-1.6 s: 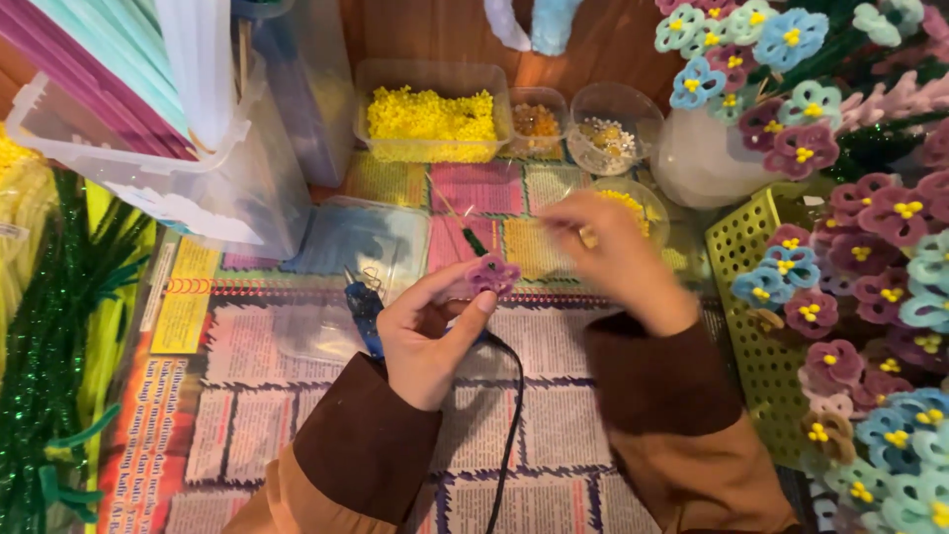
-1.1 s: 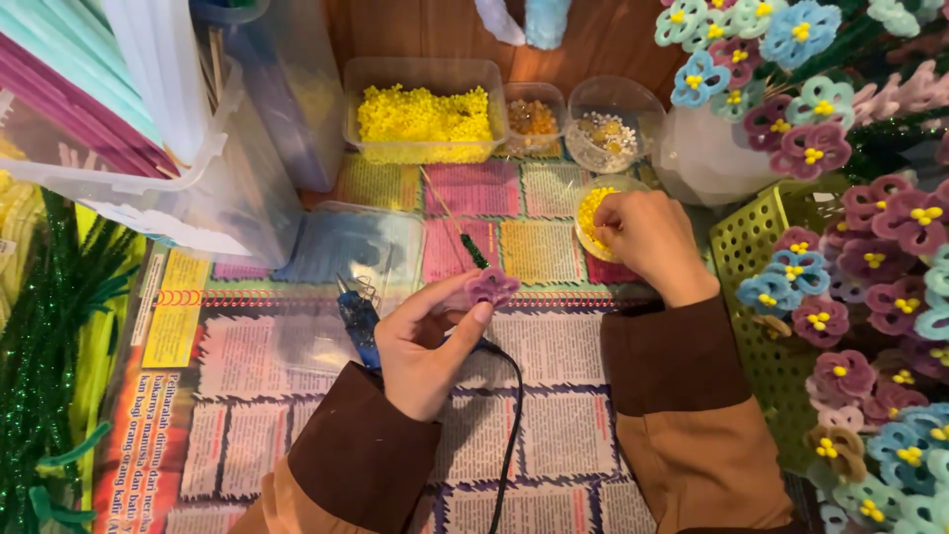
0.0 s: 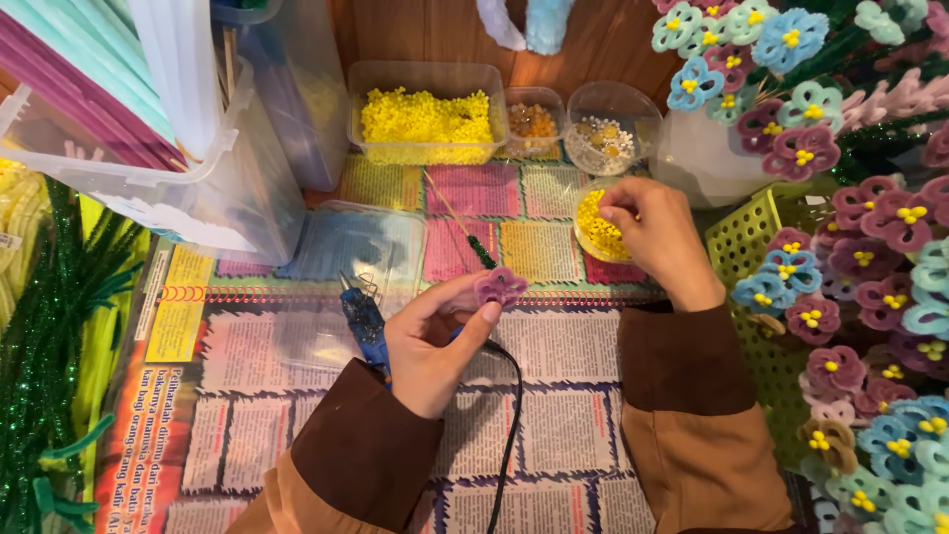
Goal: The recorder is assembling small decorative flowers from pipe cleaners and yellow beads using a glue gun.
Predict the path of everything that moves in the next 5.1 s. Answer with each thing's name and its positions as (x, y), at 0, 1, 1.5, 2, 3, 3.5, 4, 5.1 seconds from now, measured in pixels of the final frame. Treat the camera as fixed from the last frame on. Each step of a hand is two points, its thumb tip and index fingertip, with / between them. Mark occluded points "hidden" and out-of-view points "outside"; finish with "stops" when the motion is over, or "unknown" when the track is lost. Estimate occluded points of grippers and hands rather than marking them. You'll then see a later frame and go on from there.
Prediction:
small yellow beads: hidden (512, 304) (497, 301) stops
right hand: (604, 211)/(608, 206) (508, 318)/(503, 294) (506, 309)/(512, 293) (508, 305)/(510, 286) (606, 232)/(603, 223) (632, 232)/(618, 218) (608, 230)/(611, 226) (631, 217)/(630, 209)

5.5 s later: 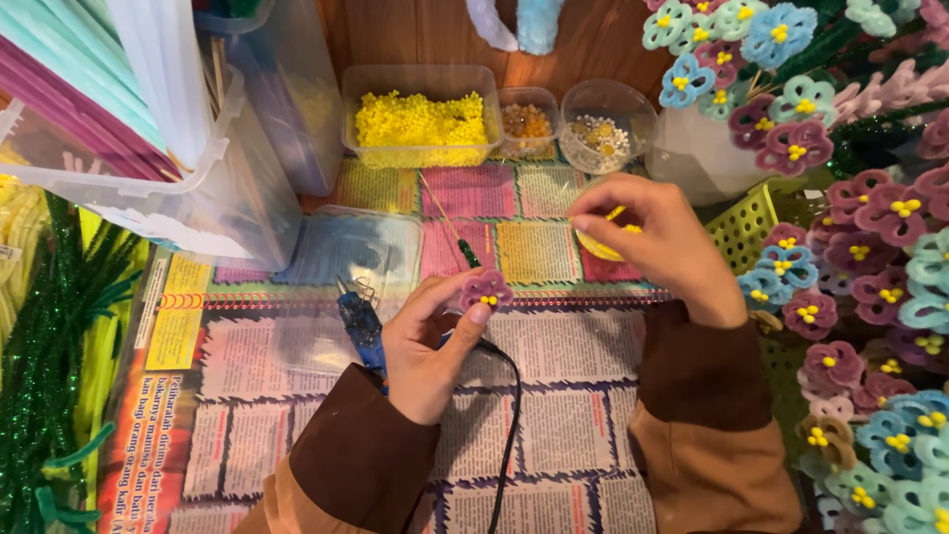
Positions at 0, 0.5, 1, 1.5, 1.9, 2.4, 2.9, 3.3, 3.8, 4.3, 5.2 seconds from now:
right hand: (583, 220)/(584, 215) (527, 312)/(508, 295) (519, 316)/(492, 294) (510, 305)/(509, 280) (516, 315)/(513, 295) (516, 315)/(511, 299) (518, 313)/(508, 290) (511, 311)/(512, 269) (507, 310)/(520, 273) (512, 316)/(502, 296) (523, 320)/(521, 279)

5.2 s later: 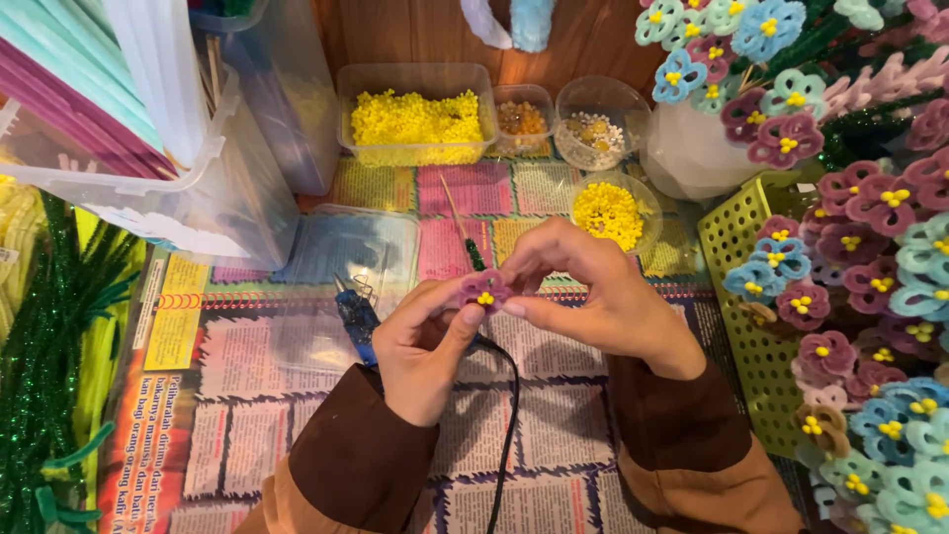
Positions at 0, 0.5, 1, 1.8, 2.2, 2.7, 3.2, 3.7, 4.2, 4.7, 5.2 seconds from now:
purple pipe-cleaner flower on a stick: (483, 286) (485, 286) (481, 288) (752, 245) (854, 182) (857, 221) (902, 163) (857, 153) (831, 144) (825, 144) (850, 144)
blue glue gun: (359, 325) (359, 325) (359, 325) (359, 325) (359, 325) (359, 325) (359, 325) (411, 350) (435, 351) (461, 383) (461, 383)
clear plastic lid: (346, 286) (346, 286) (346, 286) (346, 286) (346, 286) (346, 286) (346, 286) (365, 297) (421, 305) (413, 305) (413, 305)
left hand: (478, 310)/(478, 277) (481, 312)/(482, 287) (477, 312)/(471, 277) (460, 306)/(465, 278) (482, 316)/(478, 295) (485, 321)/(482, 301) (483, 317)/(482, 302) (632, 323)/(625, 240) (750, 245)/(737, 194) (718, 211)/(730, 188) (357, 443)/(377, 404)
right hand: (515, 315)/(513, 274) (501, 308)/(514, 268) (516, 280)/(503, 262) (727, 269)/(783, 263) (851, 218)/(845, 208) (852, 256)/(854, 229) (890, 212)/(842, 212) (870, 206)/(817, 211) (853, 182)/(819, 187) (849, 178)/(829, 174) (865, 183)/(831, 177)

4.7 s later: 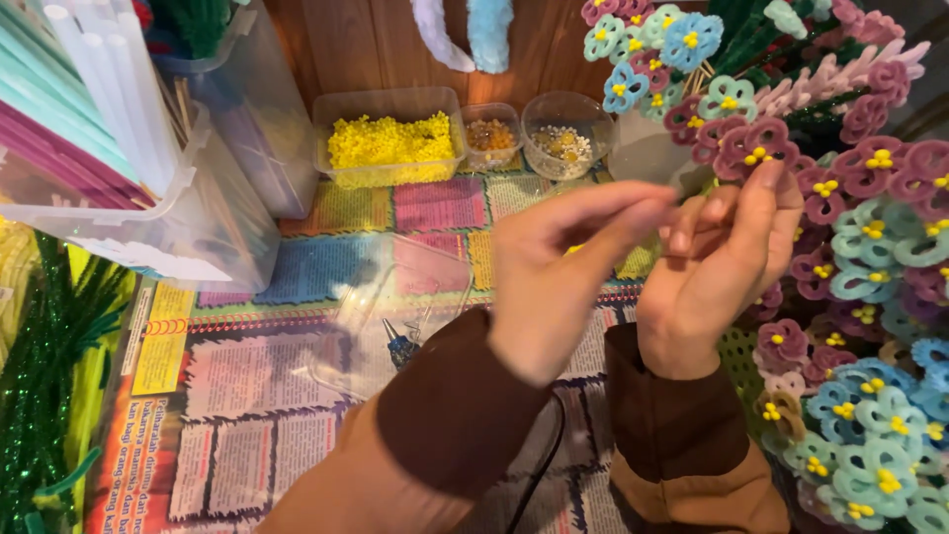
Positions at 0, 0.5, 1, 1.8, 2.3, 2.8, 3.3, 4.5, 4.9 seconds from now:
purple pipe-cleaner flower on a stick: (756, 147) (781, 145) (796, 157) (789, 135) (792, 175) (586, 344) (460, 303) stops
left hand: (650, 214)/(661, 192) (305, 440)/(325, 404) (502, 462)/(508, 454) (500, 471)/(506, 461) (550, 337)/(570, 305) (521, 360)/(534, 272) (458, 335)/(459, 298) stops
right hand: (780, 177)/(764, 174) (797, 181)/(769, 177) (814, 183)/(769, 173) (797, 167)/(751, 168) (786, 215)/(756, 214) (614, 367)/(619, 344) (484, 319)/(483, 298) (476, 321)/(477, 300) (472, 321)/(487, 299)

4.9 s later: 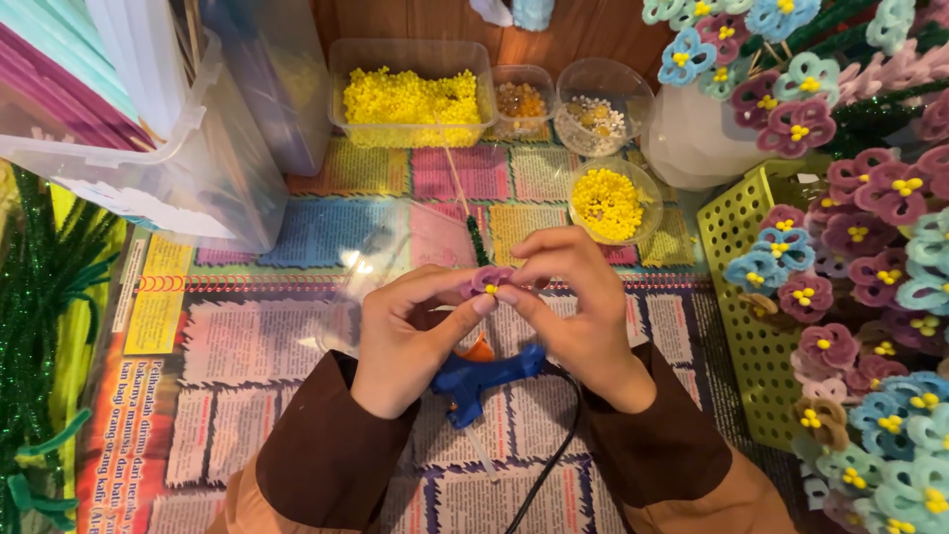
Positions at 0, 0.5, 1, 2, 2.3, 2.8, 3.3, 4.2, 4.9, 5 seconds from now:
right hand: (504, 293)/(523, 270) (502, 301)/(515, 292) (508, 304)/(506, 284) (516, 305)/(519, 289) (511, 304)/(518, 289) (526, 306)/(520, 277) (512, 300)/(520, 283) (515, 302)/(522, 283) (506, 307)/(513, 291) (506, 310)/(510, 295)

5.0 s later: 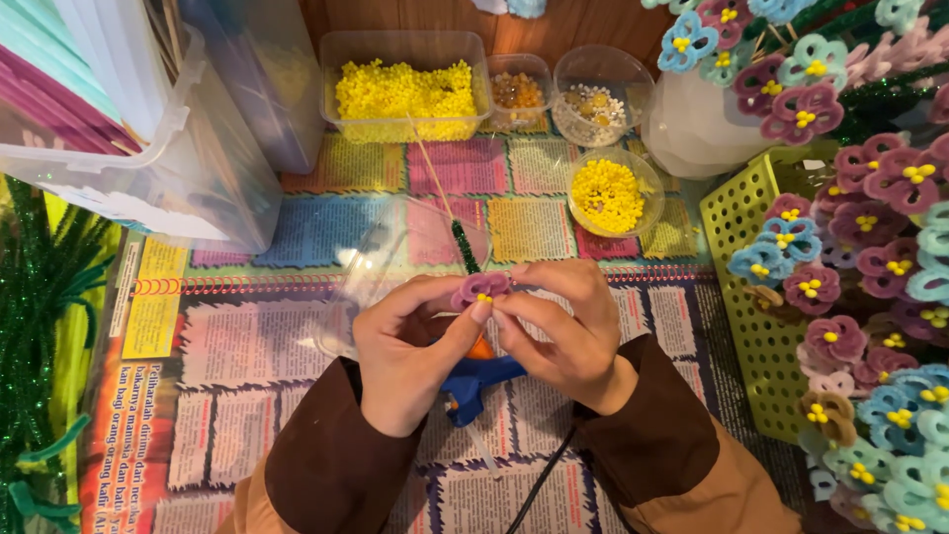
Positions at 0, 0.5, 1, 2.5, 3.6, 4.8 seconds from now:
right hand: (503, 311)/(507, 296) (510, 318)/(518, 309) (567, 258)/(564, 260) (516, 314)/(557, 248) (512, 313)/(557, 251) (532, 305)/(556, 232)

